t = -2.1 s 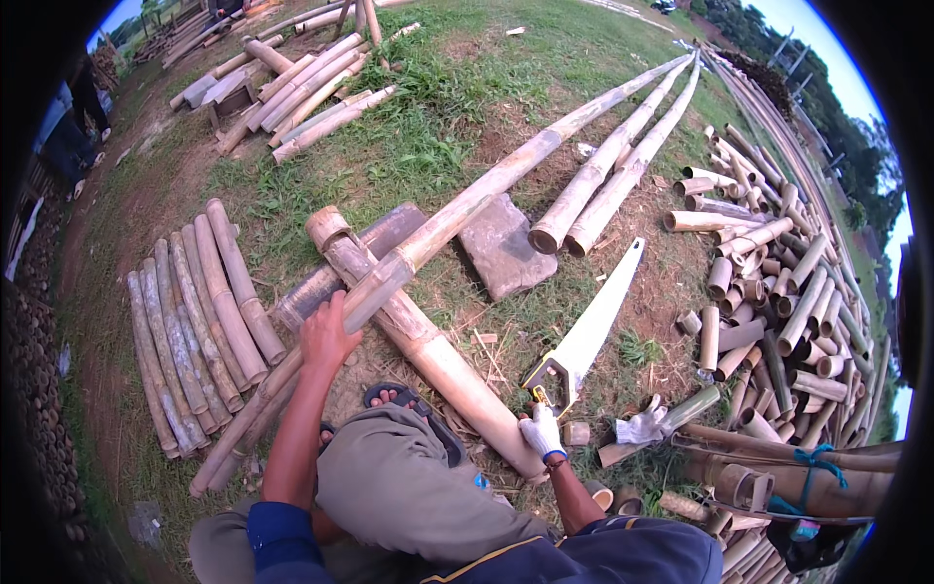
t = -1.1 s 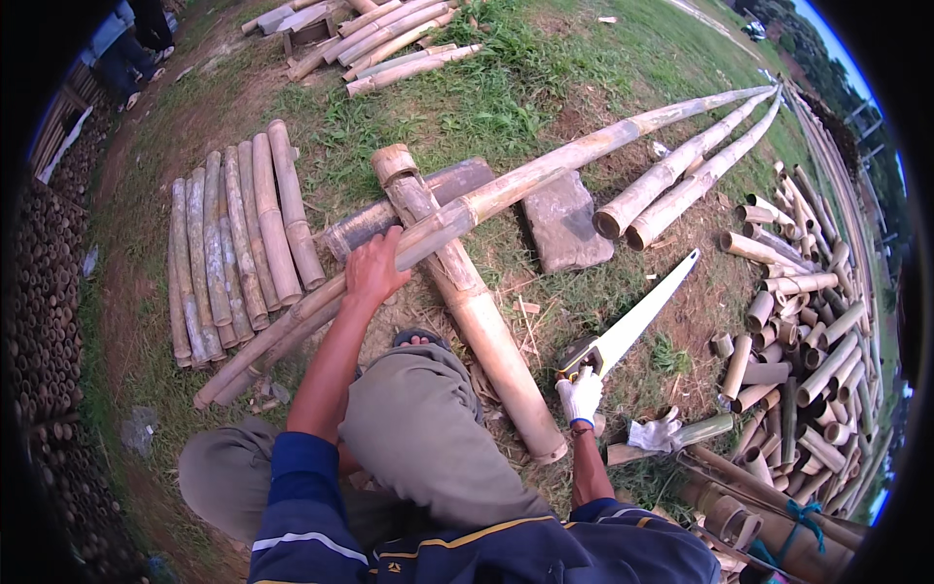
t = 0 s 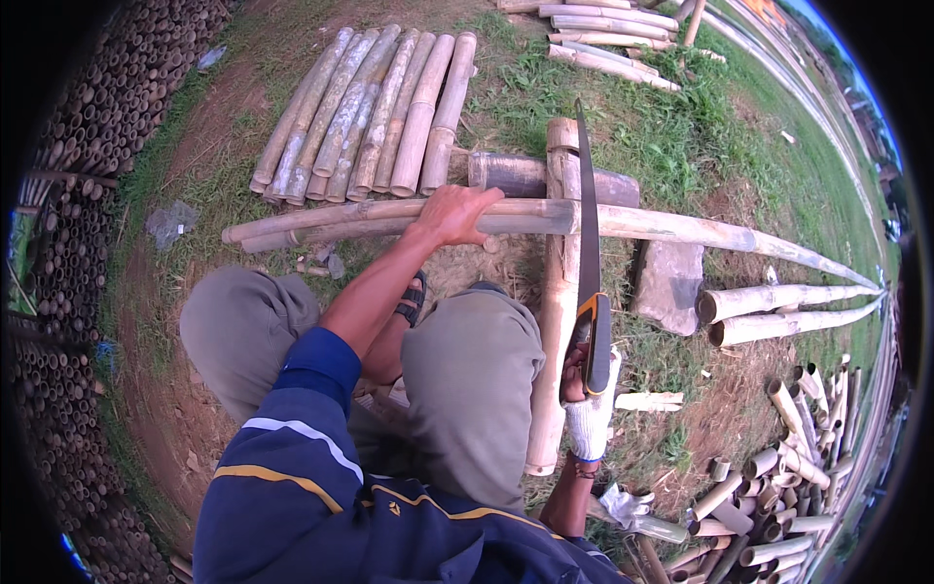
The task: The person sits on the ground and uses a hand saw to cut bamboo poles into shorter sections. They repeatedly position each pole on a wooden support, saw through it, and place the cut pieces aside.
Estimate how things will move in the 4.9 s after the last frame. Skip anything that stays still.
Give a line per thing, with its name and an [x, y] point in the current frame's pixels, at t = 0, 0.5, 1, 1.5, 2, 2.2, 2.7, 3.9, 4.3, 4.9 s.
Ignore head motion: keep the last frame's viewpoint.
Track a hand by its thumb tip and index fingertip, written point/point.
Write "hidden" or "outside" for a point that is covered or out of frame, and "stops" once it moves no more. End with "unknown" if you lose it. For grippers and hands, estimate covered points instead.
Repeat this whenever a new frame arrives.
hand saw with black and orange handle: [590, 263] [557, 254] [550, 268] [545, 216] [548, 209] [545, 220] [544, 216] [552, 216] [548, 293] [549, 314]
thin bamboo measuring stick: [382, 210] [378, 211] [376, 210] [374, 210] [378, 207] [375, 206] [364, 198] [389, 228] hidden hidden
left hand: [484, 238]/[498, 197] [492, 238]/[508, 176] [498, 238]/[499, 193] [498, 237]/[498, 196] [499, 236]/[498, 194] [497, 235]/[497, 192] [495, 231]/[496, 176] [495, 225]/[489, 193] stops
right hand: [576, 362]/[589, 344] [548, 352]/[569, 327] [545, 374]/[567, 341] [535, 310]/[557, 280] [539, 296]/[565, 258] [534, 321]/[559, 284] [534, 310]/[557, 271] [556, 299]/[576, 268] [545, 393]/[567, 359] [542, 422]/[566, 385]

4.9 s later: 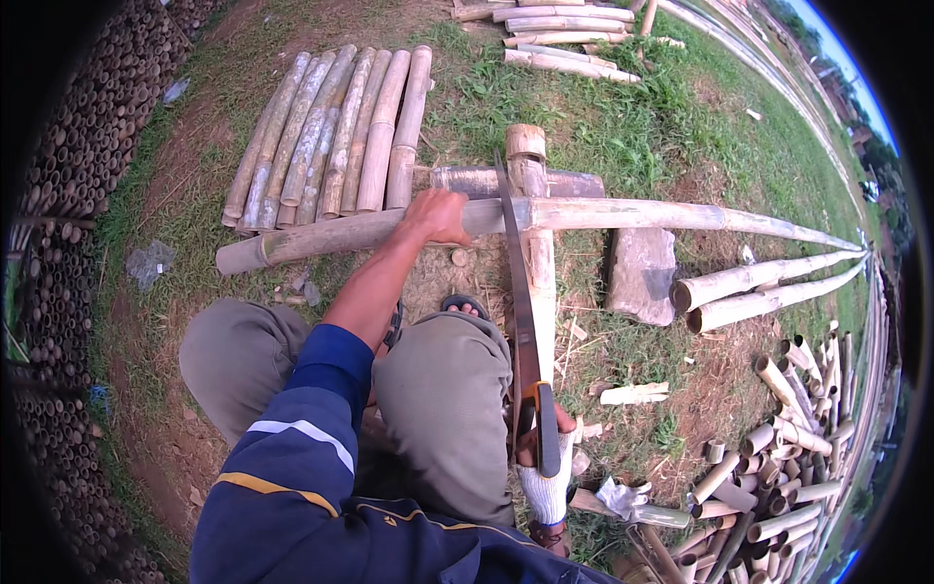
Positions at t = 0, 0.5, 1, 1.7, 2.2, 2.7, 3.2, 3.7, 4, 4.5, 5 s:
hand saw with black and orange handle: [524, 321] [520, 322] [515, 254] [514, 271] [514, 212] [512, 187] [523, 322] [521, 338] [519, 212] [527, 332] [525, 351]
right hand: [526, 428]/[546, 389] [513, 441]/[537, 405] [521, 350]/[537, 310] [517, 376]/[535, 341] [513, 303]/[531, 269] [515, 272]/[532, 240] [525, 425]/[547, 396] [520, 446]/[542, 416] [523, 307]/[541, 274] [531, 435]/[550, 409] [525, 453]/[546, 425]

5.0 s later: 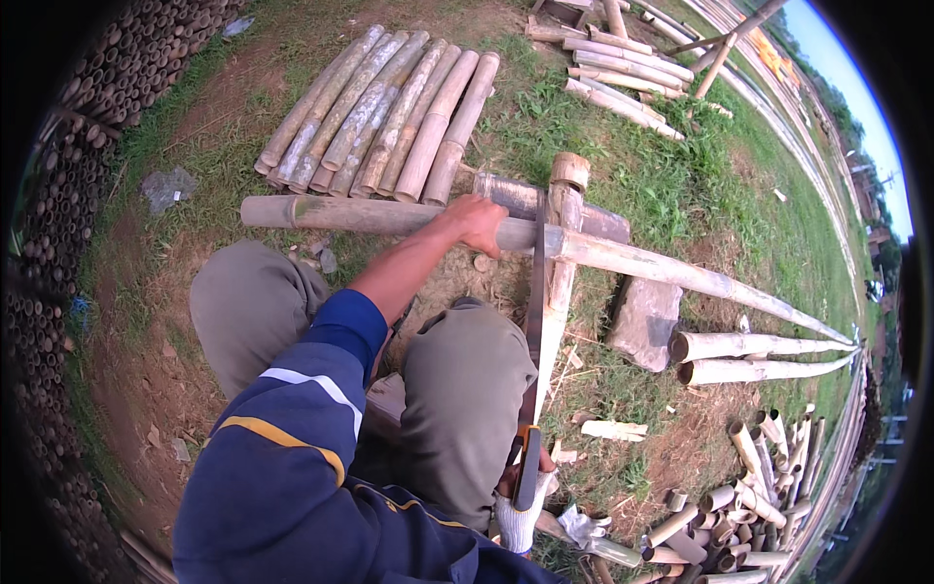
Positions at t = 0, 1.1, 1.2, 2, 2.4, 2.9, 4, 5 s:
hand saw with black and orange handle: [531, 365] [541, 259] [534, 282] [525, 374] [545, 221] [535, 292] [517, 371] [540, 275]
long bamboo pole: [642, 264] [641, 262] [640, 267] [641, 262] [644, 262] [640, 263] [663, 260] [666, 269]
right hand: [511, 462]/[536, 439] [528, 340]/[550, 315] [519, 375]/[543, 345] [500, 465]/[520, 442] [530, 297]/[552, 273] [518, 385]/[539, 366] [491, 454]/[519, 424] [523, 332]/[543, 304]

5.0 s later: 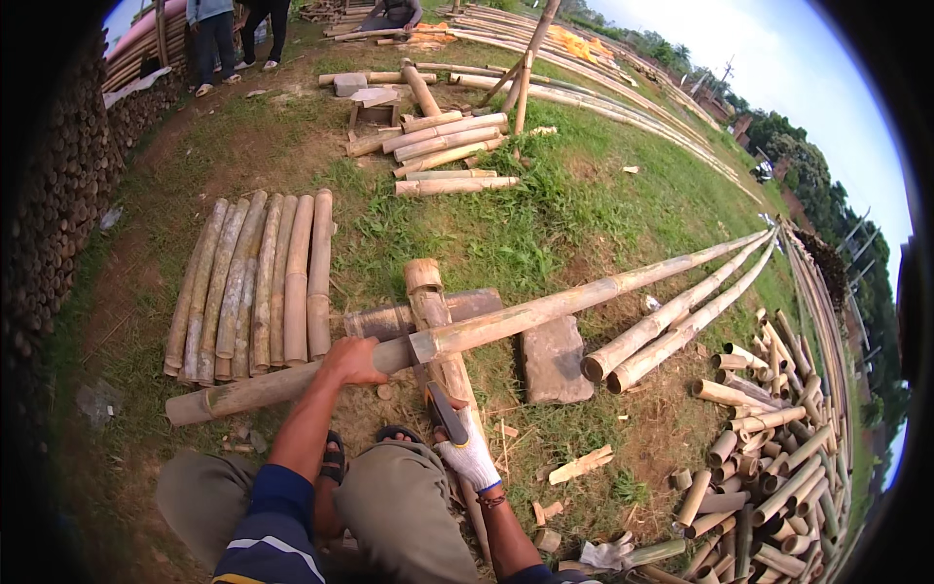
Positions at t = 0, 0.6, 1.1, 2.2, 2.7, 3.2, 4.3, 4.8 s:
hand saw with black and orange handle: [428, 383] [446, 459] [440, 441] [420, 370] [447, 467] [443, 447] [433, 414] [450, 472]
right hand: [438, 437]/[443, 405] [466, 537]/[476, 502] [455, 516]/[466, 480] [424, 425]/[434, 393] [463, 539]/[472, 502] [453, 516]/[464, 480] [441, 481]/[452, 445] [459, 543]/[471, 506]

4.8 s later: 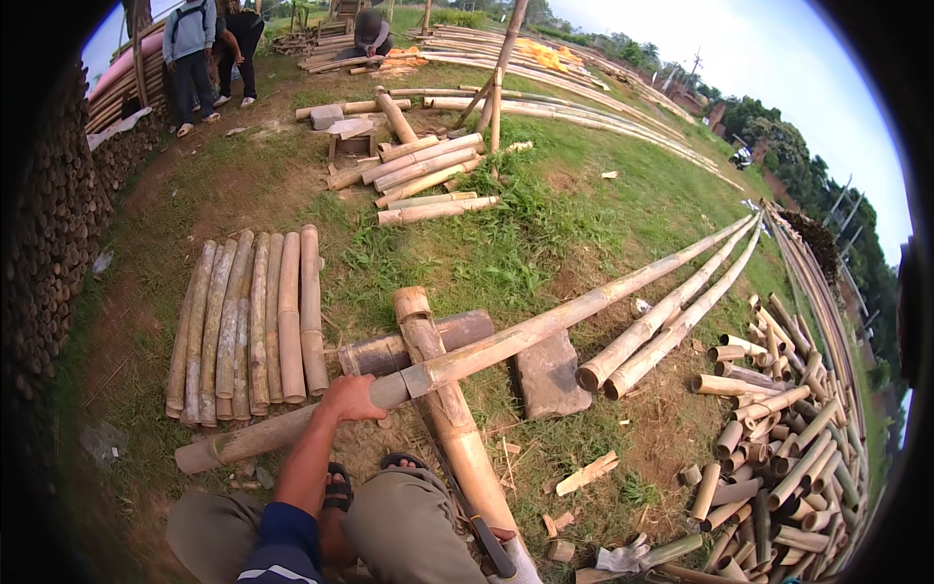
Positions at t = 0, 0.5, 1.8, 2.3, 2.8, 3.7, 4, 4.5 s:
hand saw with black and orange handle: [458, 493] [419, 407] [422, 409] [449, 477] [440, 460] [451, 475] [430, 417] [435, 438]
long bamboo pole: [531, 333] [536, 333] [536, 333] [528, 334] [530, 332] [508, 345] stops
right hand: [473, 562]/[482, 525] [423, 461]/[433, 429] [427, 465]/[437, 438] [474, 554]/[480, 520] [460, 534]/[469, 501] [481, 555]/[484, 519] [440, 468]/[446, 435] [449, 492]/[454, 457]

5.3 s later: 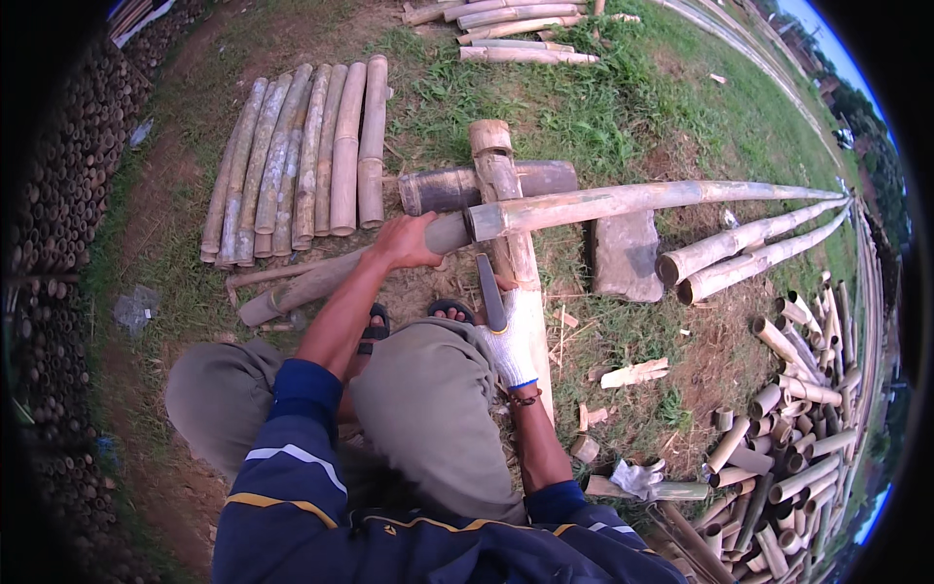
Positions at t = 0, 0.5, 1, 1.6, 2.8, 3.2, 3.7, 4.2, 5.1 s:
hand saw with black and orange handle: [483, 263] [491, 321] [488, 339] [511, 366] hidden [482, 289] [482, 267] [631, 315] [637, 364]
long bamboo pole: [598, 203] [590, 201] [604, 203] [604, 203] [604, 203] [604, 203] [604, 203] [604, 203] [617, 189]
short bamboo section: [347, 272] [344, 272] [330, 265] [262, 119] [229, 227] [276, 197] [294, 152] stops
left hand: [438, 262]/[433, 220] [432, 264]/[430, 223] [419, 245]/[409, 203] [304, 42]/[266, 17] [197, 300]/[202, 305] [246, 291]/[276, 291] [298, 227]/[271, 242] [409, 218]/[406, 193] [467, 248]/[457, 194]
right hand: [474, 316]/[490, 283] [488, 392]/[502, 355] [487, 397]/[499, 358] [492, 389]/[502, 359] [504, 380]/[513, 356] [509, 385]/[518, 361] [512, 389]/[522, 366] [593, 407]/[628, 391] [567, 383]/[589, 372]

